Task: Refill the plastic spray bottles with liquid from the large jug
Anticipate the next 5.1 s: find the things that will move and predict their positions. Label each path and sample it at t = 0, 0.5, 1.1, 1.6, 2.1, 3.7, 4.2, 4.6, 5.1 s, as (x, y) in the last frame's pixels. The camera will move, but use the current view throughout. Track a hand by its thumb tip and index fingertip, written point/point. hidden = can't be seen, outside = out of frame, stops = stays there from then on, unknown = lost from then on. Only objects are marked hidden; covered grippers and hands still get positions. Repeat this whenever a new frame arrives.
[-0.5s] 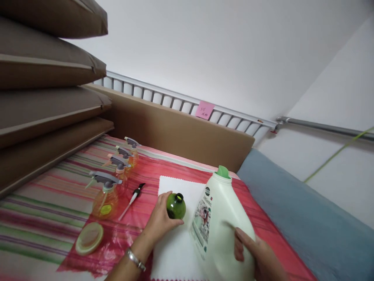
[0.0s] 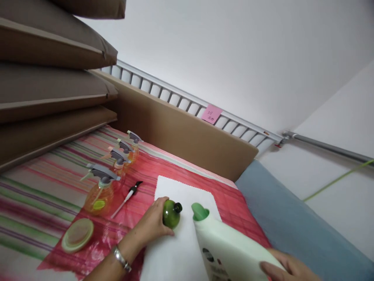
large pale green detergent jug: (223, 244) (225, 243) (227, 243) (229, 237) (229, 236) hidden hidden hidden (226, 249)
left hand: (172, 234)/(170, 199) (172, 236)/(172, 202) (173, 241)/(173, 205) (173, 242)/(173, 204) (173, 243)/(173, 204) (164, 227)/(165, 195) (163, 227)/(166, 196) (166, 231)/(167, 198) (167, 233)/(168, 199)

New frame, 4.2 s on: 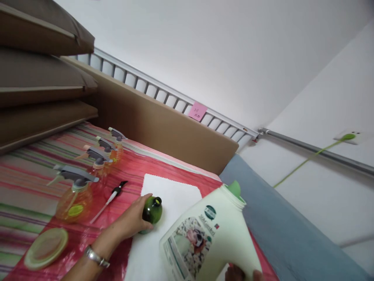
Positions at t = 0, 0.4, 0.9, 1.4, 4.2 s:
large pale green detergent jug: hidden hidden (207, 239) (207, 236) (210, 225)
left hand: (148, 226)/(152, 195) (151, 230)/(152, 196) (152, 232)/(154, 197) (153, 233)/(155, 198) (155, 236)/(157, 198)

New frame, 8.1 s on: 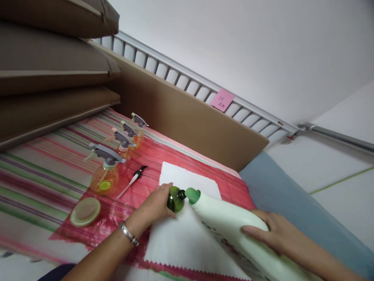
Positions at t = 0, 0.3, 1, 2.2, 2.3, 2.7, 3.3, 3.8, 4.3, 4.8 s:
dark green round bottle: (176, 199) (175, 199) (173, 199) (162, 170) (164, 172) (163, 171) (171, 189) (176, 196) (175, 202) (174, 203)
large pale green detergent jug: (240, 234) (232, 226) (221, 212) (226, 208) stops
black pump head with white tube: (137, 175) (137, 175) (137, 175) (137, 175) (137, 175) (139, 172) (243, 167) (202, 183) (188, 193) (185, 194)
left hand: (174, 218)/(173, 183) (173, 216)/(172, 184) (170, 213)/(171, 185) (166, 182)/(154, 154) (169, 187)/(158, 155) (168, 187)/(157, 155) (173, 204)/(168, 174) (178, 215)/(174, 182) (175, 220)/(174, 190) (174, 222)/(173, 191)

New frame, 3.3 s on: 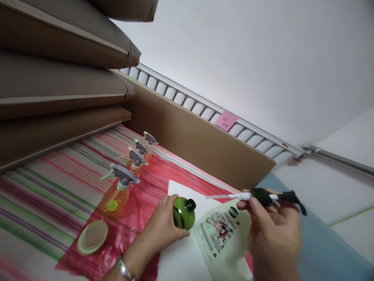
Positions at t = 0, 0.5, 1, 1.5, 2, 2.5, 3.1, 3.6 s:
dark green round bottle: (183, 214) (188, 222) (187, 229) (185, 230) stops
black pump head with white tube: (263, 197) (216, 209) (199, 219) (196, 220) stops
left hand: (187, 232)/(180, 196) (191, 246)/(185, 205) (187, 252)/(185, 214) (186, 255)/(183, 215) (186, 256)/(183, 216) (185, 257)/(183, 218) (185, 257)/(183, 218) (182, 252)/(182, 221)
right hand: (249, 195)/(261, 190) (210, 212)/(217, 205) (198, 224)/(198, 212) (193, 223)/(194, 211) (192, 225)/(193, 213) (190, 225)/(191, 215) (188, 225)/(189, 217) (186, 219)/(190, 219)

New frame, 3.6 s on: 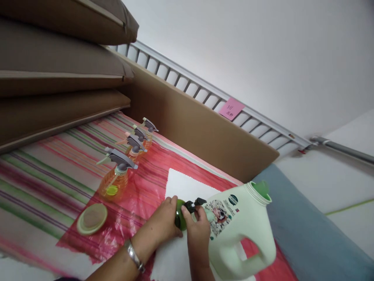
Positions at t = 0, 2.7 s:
left hand: (180, 235)/(180, 207) (173, 231)/(176, 197)
right hand: (184, 205)/(189, 205) (187, 214)/(188, 203)

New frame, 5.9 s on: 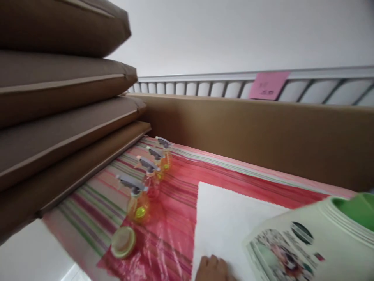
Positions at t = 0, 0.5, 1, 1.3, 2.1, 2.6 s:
yellow spray bottle with gray and green trigger: (137, 203) (137, 203) (181, 207) (219, 231) (210, 228) (208, 228)

